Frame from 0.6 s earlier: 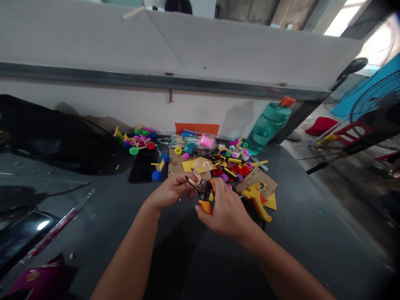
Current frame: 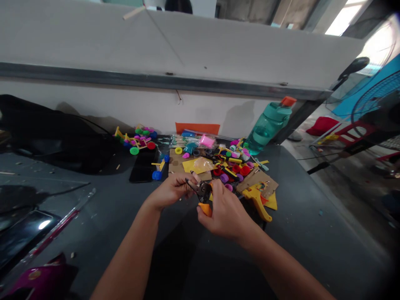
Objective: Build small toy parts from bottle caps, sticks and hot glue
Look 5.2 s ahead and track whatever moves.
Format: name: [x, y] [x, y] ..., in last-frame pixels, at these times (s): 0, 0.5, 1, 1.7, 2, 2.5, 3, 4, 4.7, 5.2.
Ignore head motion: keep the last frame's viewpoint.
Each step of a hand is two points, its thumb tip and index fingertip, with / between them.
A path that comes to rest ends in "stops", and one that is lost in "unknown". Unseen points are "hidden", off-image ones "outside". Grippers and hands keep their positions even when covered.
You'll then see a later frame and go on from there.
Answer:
short white stick: [194, 180] [191, 183] [193, 185] [189, 185] [193, 185] [190, 189] [191, 183] stops
left hand: [197, 186]/[196, 192] [199, 185]/[196, 191] [196, 191]/[195, 193] [197, 192]/[195, 192] [194, 188]/[195, 189] [188, 196]/[191, 193] [192, 188]/[194, 192] [195, 185]/[197, 190] stops

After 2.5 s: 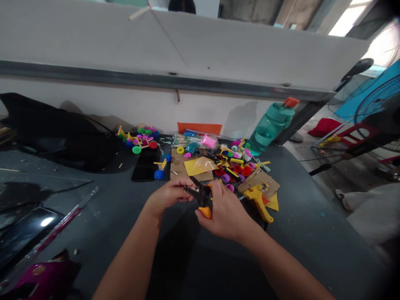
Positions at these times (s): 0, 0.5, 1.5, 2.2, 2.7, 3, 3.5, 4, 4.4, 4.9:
orange-handled wire stripper: [204, 198] [206, 194] [206, 194] [206, 193] [206, 193] [205, 192] [223, 180] [186, 227] [183, 234] [183, 234]
short white stick: [192, 188] [193, 182] [193, 180] [192, 180] [193, 181] [190, 179] [197, 181] [150, 172] [163, 203] [158, 200]
left hand: [191, 195]/[194, 193] [195, 187]/[196, 191] [198, 185]/[200, 190] [199, 183]/[199, 188] [197, 185]/[199, 188] [199, 185]/[198, 188] [197, 181]/[201, 187] [152, 172]/[154, 181] [166, 206]/[170, 210] [159, 202]/[164, 206]
right hand: [200, 210]/[205, 191] [205, 203]/[208, 192] [203, 206]/[209, 190] [201, 204]/[210, 190] [203, 204]/[210, 189] [204, 202]/[210, 190] [213, 190]/[224, 178] [182, 252]/[186, 221] [180, 178]/[179, 179] [181, 174]/[181, 171]

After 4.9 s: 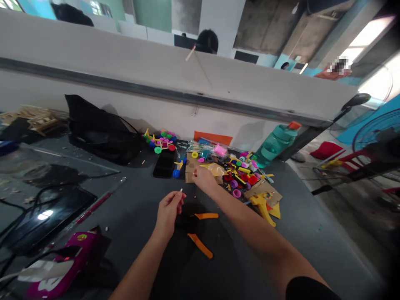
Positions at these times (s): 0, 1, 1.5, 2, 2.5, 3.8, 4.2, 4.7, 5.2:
orange-handled wire stripper: [195, 227] [195, 227] [204, 214] [237, 201] [232, 176] [222, 183] stops
short white stick: [181, 191] [171, 185] [194, 162] [224, 161] [224, 171] [220, 172] stops
left hand: [183, 192]/[185, 197] [172, 186]/[175, 189] [196, 166]/[198, 168] [226, 163]/[225, 169] [225, 172]/[226, 178] [222, 174]/[222, 179] stops
right hand: [197, 174]/[196, 172] [207, 257]/[208, 215] [212, 233]/[213, 206] [255, 227]/[236, 210] [236, 195]/[231, 180] [226, 200]/[234, 176] [227, 200]/[231, 178] [229, 196]/[230, 179] [225, 198]/[231, 178]

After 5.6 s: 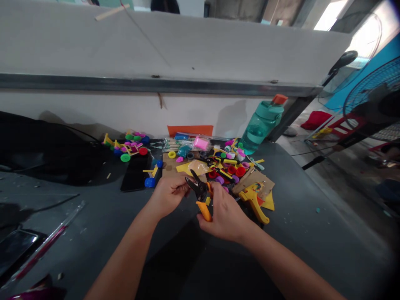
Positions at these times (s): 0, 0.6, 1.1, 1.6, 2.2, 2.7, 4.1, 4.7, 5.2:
orange-handled wire stripper: [202, 194] [203, 193] [202, 193] [202, 195] [202, 193] [203, 194] [192, 208] [176, 231] [176, 231]
short white stick: [189, 183] [189, 182] [189, 182] [190, 183] [188, 182] [188, 183] [149, 184] [155, 205] [157, 204]
left hand: [190, 184]/[193, 191] [189, 184]/[192, 193] [189, 183]/[195, 187] [184, 184]/[194, 188] [183, 183]/[190, 191] [184, 183]/[193, 187] [151, 185]/[154, 191] [158, 209]/[164, 209] [159, 208]/[165, 206]
right hand: [201, 215]/[205, 188] [207, 210]/[207, 192] [204, 211]/[207, 186] [203, 216]/[207, 187] [205, 209]/[206, 189] [202, 212]/[207, 186] [196, 226]/[199, 201] [181, 190]/[185, 188] [187, 187]/[185, 183]

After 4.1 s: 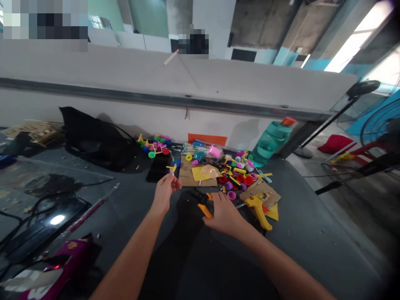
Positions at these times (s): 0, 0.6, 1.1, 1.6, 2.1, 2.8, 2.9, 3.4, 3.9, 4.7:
orange-handled wire stripper: [203, 203] [188, 220] stops
short white stick: [174, 175] [175, 192] [177, 192] [179, 194] [174, 191] [184, 194] [188, 196] [191, 202] [190, 201] [189, 198]
short white stick: [200, 182] [195, 184] [198, 183] [179, 191] [184, 191] [193, 190] [193, 192] [191, 200] [191, 199] [190, 197]
left hand: [175, 176]/[176, 181] [178, 195]/[181, 198] [179, 194]/[183, 195] [180, 196]/[184, 201] [174, 193]/[178, 197] [185, 196]/[188, 201] [188, 199]/[191, 204] [192, 203]/[193, 213] [191, 203]/[193, 211] [190, 202]/[193, 209]
right hand: [206, 216]/[210, 196] [196, 186]/[199, 185] [201, 185]/[199, 181] [180, 193]/[180, 193] [203, 167]/[203, 168] [194, 193]/[192, 189] [194, 195]/[193, 192] [191, 200]/[192, 201] [191, 199]/[192, 201] [191, 198]/[194, 197]

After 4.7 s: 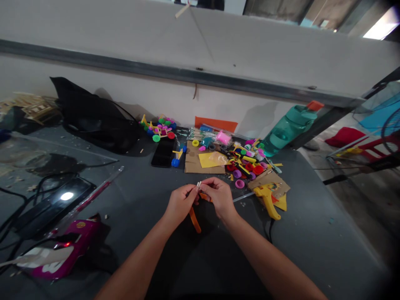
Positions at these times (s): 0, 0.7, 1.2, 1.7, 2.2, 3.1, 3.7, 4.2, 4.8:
short white stick: [198, 185] [198, 188] [200, 190] [197, 189] [196, 190] [199, 187] [197, 185] [190, 180] [183, 174]
short white stick: [200, 184] [200, 187] [201, 189] [200, 186] [199, 189] [202, 185] [200, 184] [191, 180] [185, 174]
left hand: [199, 189]/[201, 196] [201, 190]/[202, 199] [202, 193]/[202, 199] [199, 192]/[198, 198] [198, 193]/[197, 199] [202, 191]/[204, 196] [200, 188]/[201, 195] [193, 181]/[194, 189] [186, 176]/[188, 180]
right hand: [201, 185]/[203, 184] [201, 185]/[199, 186] [202, 187]/[202, 189] [200, 188]/[199, 190] [199, 191]/[198, 194] [202, 186]/[200, 188] [201, 187]/[198, 184] [191, 177]/[190, 179] [185, 171]/[186, 173]

